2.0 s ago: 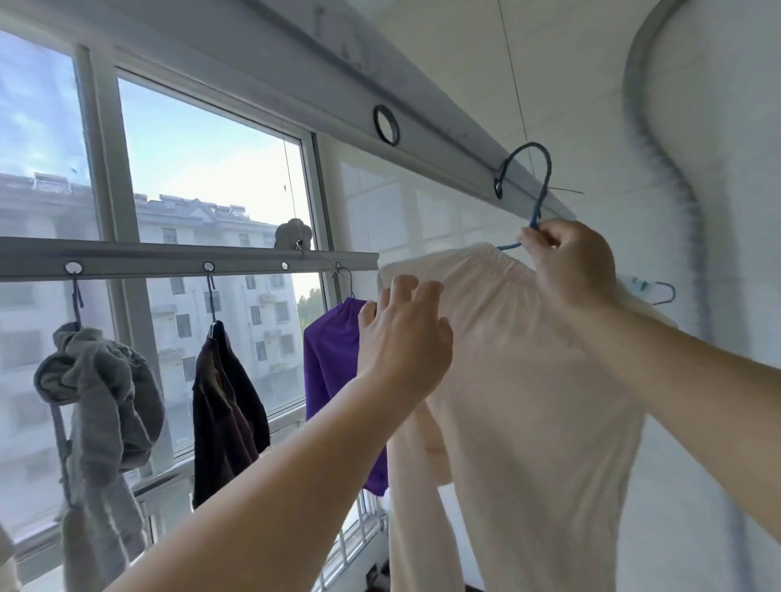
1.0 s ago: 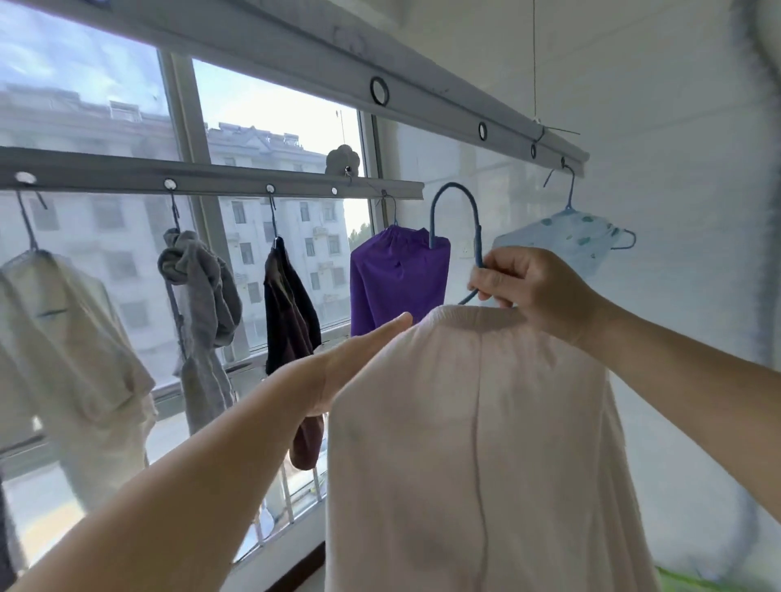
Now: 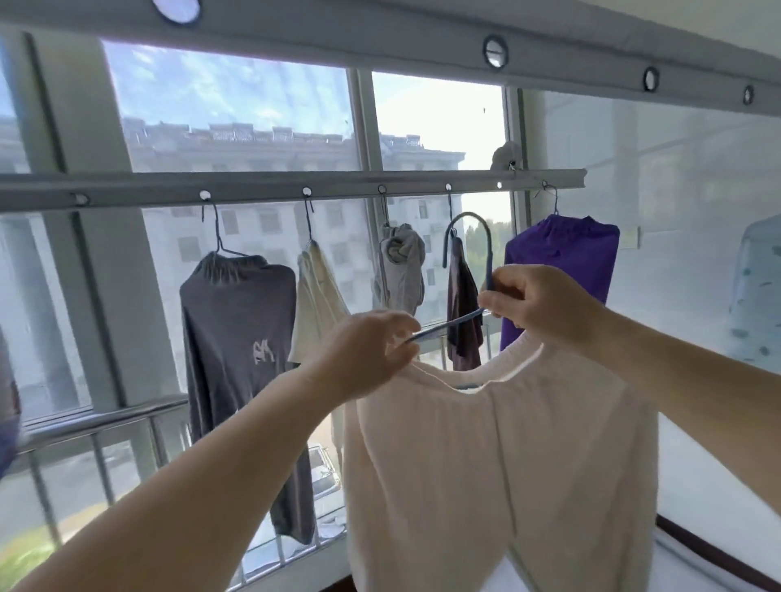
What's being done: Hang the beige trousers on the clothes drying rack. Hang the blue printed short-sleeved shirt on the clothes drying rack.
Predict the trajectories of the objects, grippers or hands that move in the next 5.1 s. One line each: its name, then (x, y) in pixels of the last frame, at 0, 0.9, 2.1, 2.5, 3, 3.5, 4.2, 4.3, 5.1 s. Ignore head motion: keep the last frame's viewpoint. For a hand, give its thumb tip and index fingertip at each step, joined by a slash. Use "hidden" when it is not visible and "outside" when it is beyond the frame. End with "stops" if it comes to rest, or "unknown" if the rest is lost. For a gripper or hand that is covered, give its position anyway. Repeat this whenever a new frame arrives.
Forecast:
beige trousers on a hanger: (500, 476) (265, 463) (58, 491) (81, 495) (61, 543) (61, 543) hidden hidden hidden
blue printed short-sleeved shirt on a hanger: (759, 299) (759, 299) (759, 299) (759, 299) (759, 299) (759, 299) (759, 299) (759, 299) outside
left hand: (419, 337)/(424, 323) (142, 230)/(135, 177) outside outside (267, 179)/(275, 162) (488, 271)/(490, 261) (699, 296)/(702, 305) (713, 290)/(714, 297) (772, 235)/(747, 245)
right hand: (476, 296)/(489, 309) (184, 179)/(172, 168) outside (51, 241)/(57, 281) (278, 211)/(266, 249) (534, 300)/(518, 309) outside/(776, 294) outside outside

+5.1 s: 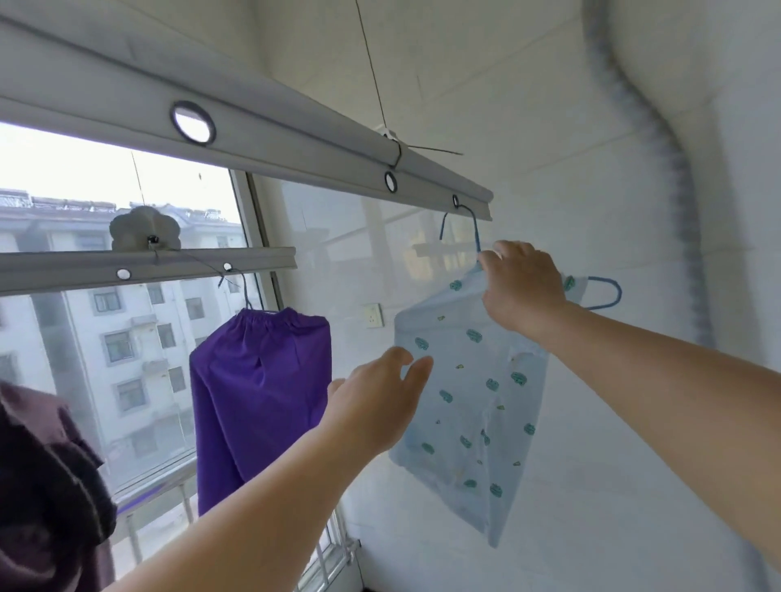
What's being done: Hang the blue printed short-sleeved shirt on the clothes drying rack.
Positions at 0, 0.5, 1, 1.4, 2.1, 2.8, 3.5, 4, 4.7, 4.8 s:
blue printed short-sleeved shirt on a hanger: (476, 391) (511, 369) (502, 358) outside hidden hidden outside hidden outside outside
left hand: (426, 355)/(411, 365) (451, 337)/(448, 358) (435, 333)/(432, 342) (426, 519)/(420, 484) outside outside outside outside outside outside
right hand: (497, 284)/(486, 257) (536, 248)/(541, 269) (530, 276)/(521, 288) (521, 502)/(505, 504) outside outside outside outside outside outside

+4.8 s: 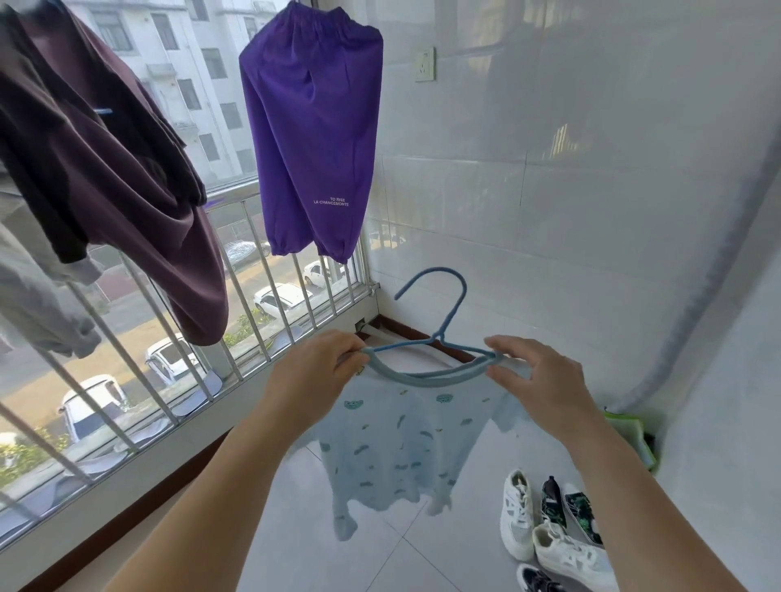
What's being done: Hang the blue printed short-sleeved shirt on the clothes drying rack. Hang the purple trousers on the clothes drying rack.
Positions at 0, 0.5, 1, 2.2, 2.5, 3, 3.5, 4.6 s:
blue printed short-sleeved shirt on a hanger: (403, 439) (364, 468) outside hidden hidden hidden hidden hidden
left hand: (365, 347)/(371, 354) (282, 370)/(285, 349) (88, 462)/(105, 430) unknown
right hand: (488, 363)/(482, 340) (434, 329)/(424, 324) (295, 399)/(288, 357) unknown

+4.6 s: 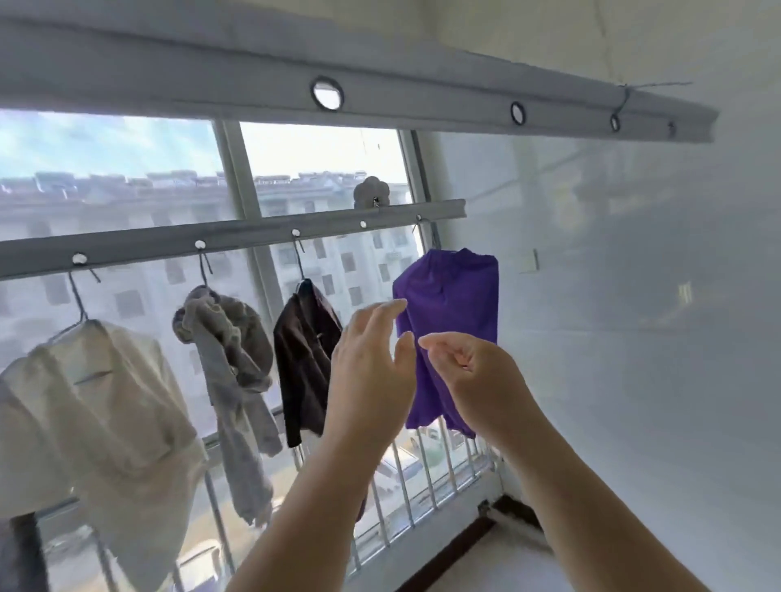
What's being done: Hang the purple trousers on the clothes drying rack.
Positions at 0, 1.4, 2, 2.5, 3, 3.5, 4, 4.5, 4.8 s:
purple trousers on a hanger: (449, 317) (449, 317) (448, 305) (448, 299) (457, 302) (454, 300) (458, 305) (462, 301) (462, 312)
left hand: (408, 326)/(406, 289) (423, 280)/(419, 266) (423, 249)/(430, 250) (434, 240)/(441, 254) (431, 256)/(432, 272) (422, 254)/(413, 257) (419, 259)/(425, 252) (417, 246)/(421, 238) (426, 258)/(425, 247)
right hand: (431, 338)/(414, 328) (439, 271)/(437, 263) (431, 242)/(441, 252) (438, 241)/(449, 247) (442, 240)/(454, 244) (441, 241)/(451, 249) (448, 241)/(455, 249) (444, 241)/(454, 250) (440, 242)/(447, 252)

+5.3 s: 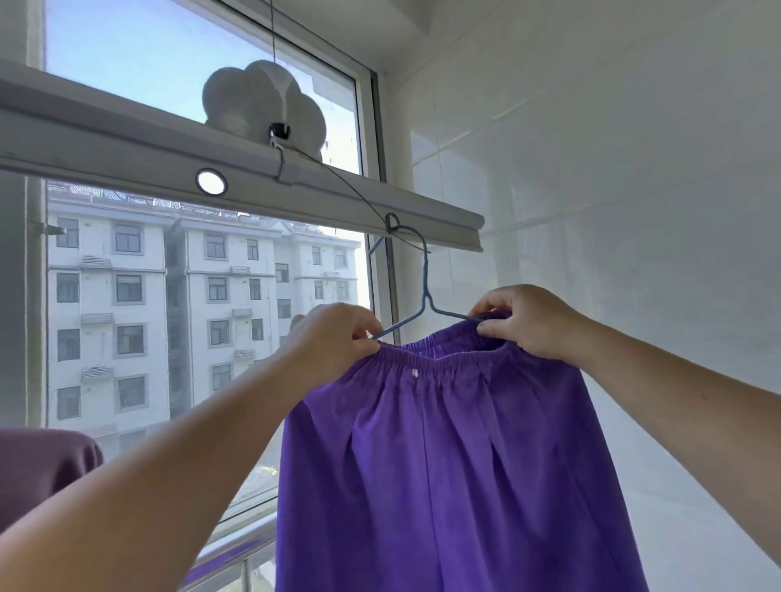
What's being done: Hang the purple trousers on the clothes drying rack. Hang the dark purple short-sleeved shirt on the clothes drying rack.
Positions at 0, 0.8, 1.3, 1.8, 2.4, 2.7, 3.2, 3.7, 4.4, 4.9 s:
purple trousers on a hanger: (445, 476) (439, 465) (435, 497) (331, 479) (298, 552) stops
dark purple short-sleeved shirt on a hanger: (43, 470) (43, 470) (43, 470) (43, 470) (43, 470) (43, 470) outside outside outside outside
left hand: (379, 338)/(384, 328) (391, 331)/(391, 279) (363, 440)/(372, 360) (236, 385)/(232, 298) (127, 367)/(143, 318) outside unknown
right hand: (475, 326)/(464, 321) (442, 279)/(436, 284) (434, 356)/(428, 351) (301, 290)/(296, 293) (160, 317)/(161, 289) outside unknown

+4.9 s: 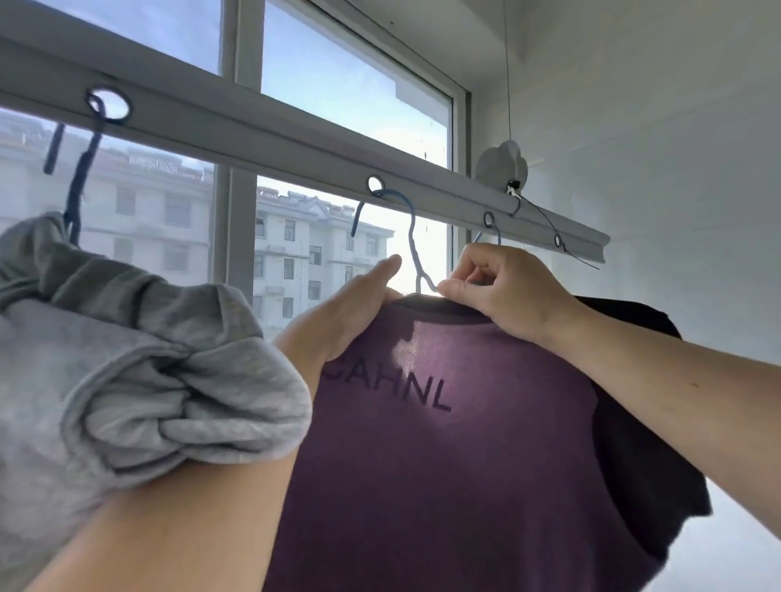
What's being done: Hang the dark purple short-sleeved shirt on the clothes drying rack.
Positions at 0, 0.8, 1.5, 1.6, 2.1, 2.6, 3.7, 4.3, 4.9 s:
dark purple short-sleeved shirt on a hanger: (470, 452) (437, 463) (462, 456) (464, 461) (466, 493) (484, 478) outside outside outside
left hand: (404, 259)/(422, 329) (326, 278)/(336, 288) (326, 289)/(332, 307) (333, 305)/(330, 324) (326, 328)/(337, 323) (362, 329)/(373, 335) (442, 431)/(448, 429) (441, 528)/(447, 536) (518, 565)/(512, 531)
right hand: (434, 285)/(453, 292) (430, 290)/(448, 298) (462, 293)/(480, 300) (465, 291)/(482, 299) (455, 288)/(470, 293) (477, 272)/(491, 276) (597, 392)/(607, 395) (622, 495)/(636, 504) (635, 515)/(648, 521)

